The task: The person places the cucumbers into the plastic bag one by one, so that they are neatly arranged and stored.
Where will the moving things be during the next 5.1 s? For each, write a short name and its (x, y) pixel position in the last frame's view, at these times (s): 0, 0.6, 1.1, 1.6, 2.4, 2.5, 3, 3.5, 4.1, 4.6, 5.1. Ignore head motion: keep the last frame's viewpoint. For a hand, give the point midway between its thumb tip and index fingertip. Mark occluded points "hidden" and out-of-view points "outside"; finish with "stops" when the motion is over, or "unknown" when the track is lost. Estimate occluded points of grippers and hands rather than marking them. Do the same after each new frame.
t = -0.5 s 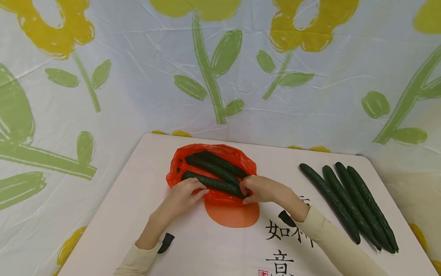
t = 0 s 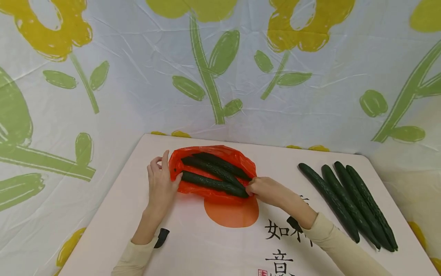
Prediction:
dark green cucumber: (332, 200) (332, 200) (332, 200) (332, 200) (332, 200) (332, 200) (329, 192) (330, 193) (328, 193) (324, 197) (314, 190)
right hand: (255, 195) (263, 190) (265, 188) (282, 182) (307, 181) (310, 182) (321, 186) (325, 188) (326, 190) (320, 192) (312, 184)

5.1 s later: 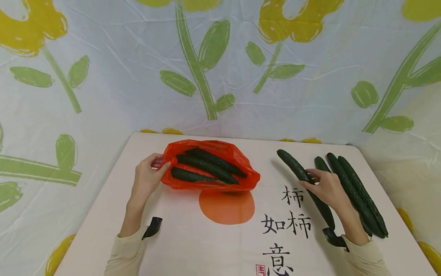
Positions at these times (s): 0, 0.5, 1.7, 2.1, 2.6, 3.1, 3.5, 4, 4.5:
dark green cucumber: (311, 186) (304, 180) (278, 167) (265, 161) (244, 158) (222, 160) (210, 157) (206, 159) (206, 155)
right hand: (306, 178) (298, 174) (271, 164) (257, 160) (239, 160) (220, 162) (207, 158) (199, 160) (202, 152)

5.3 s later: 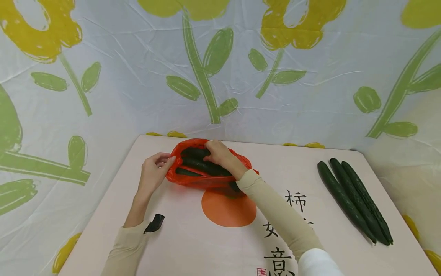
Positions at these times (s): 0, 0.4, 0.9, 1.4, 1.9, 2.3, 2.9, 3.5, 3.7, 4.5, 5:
right hand: (205, 157) (206, 157) (220, 159) (237, 156) (252, 158) (267, 162) (289, 167) (314, 174) (324, 176) (342, 192) (342, 195)

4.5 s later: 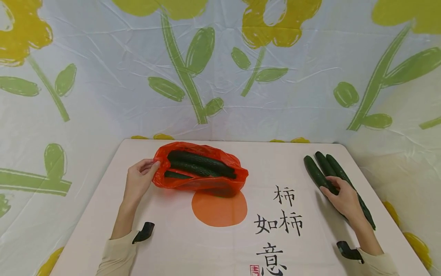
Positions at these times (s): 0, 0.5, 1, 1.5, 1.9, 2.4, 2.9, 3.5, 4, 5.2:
dark green cucumber: (329, 192) (330, 192) (326, 194) (322, 193) (317, 191) (312, 189) (304, 185) (290, 175) (273, 166) (231, 164)
right hand: (327, 185) (327, 188) (326, 190) (322, 189) (315, 187) (308, 184) (301, 178) (287, 169) (271, 163) (231, 164)

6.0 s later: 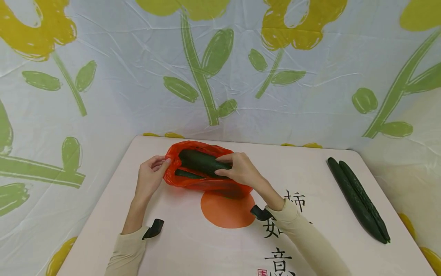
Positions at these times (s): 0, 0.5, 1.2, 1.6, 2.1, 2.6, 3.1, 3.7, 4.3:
dark green cucumber: (217, 166) (213, 168) stops
right hand: (216, 168) (207, 168) (201, 171) (208, 172) (218, 170) (228, 172) (238, 174) (266, 166) (298, 165)

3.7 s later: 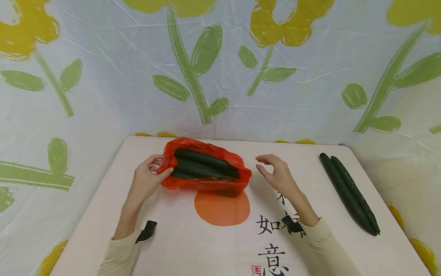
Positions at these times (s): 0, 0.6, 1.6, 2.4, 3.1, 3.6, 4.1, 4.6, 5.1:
dark green cucumber: (347, 194) (347, 194) (347, 194) (347, 193) (345, 192) (342, 193) (336, 191) (329, 187) (321, 181)
left hand: (169, 164) (160, 167) stops
right hand: (258, 163) (290, 161) (328, 173) (343, 187) (345, 190) (341, 190) (335, 187) (330, 183) (322, 178)

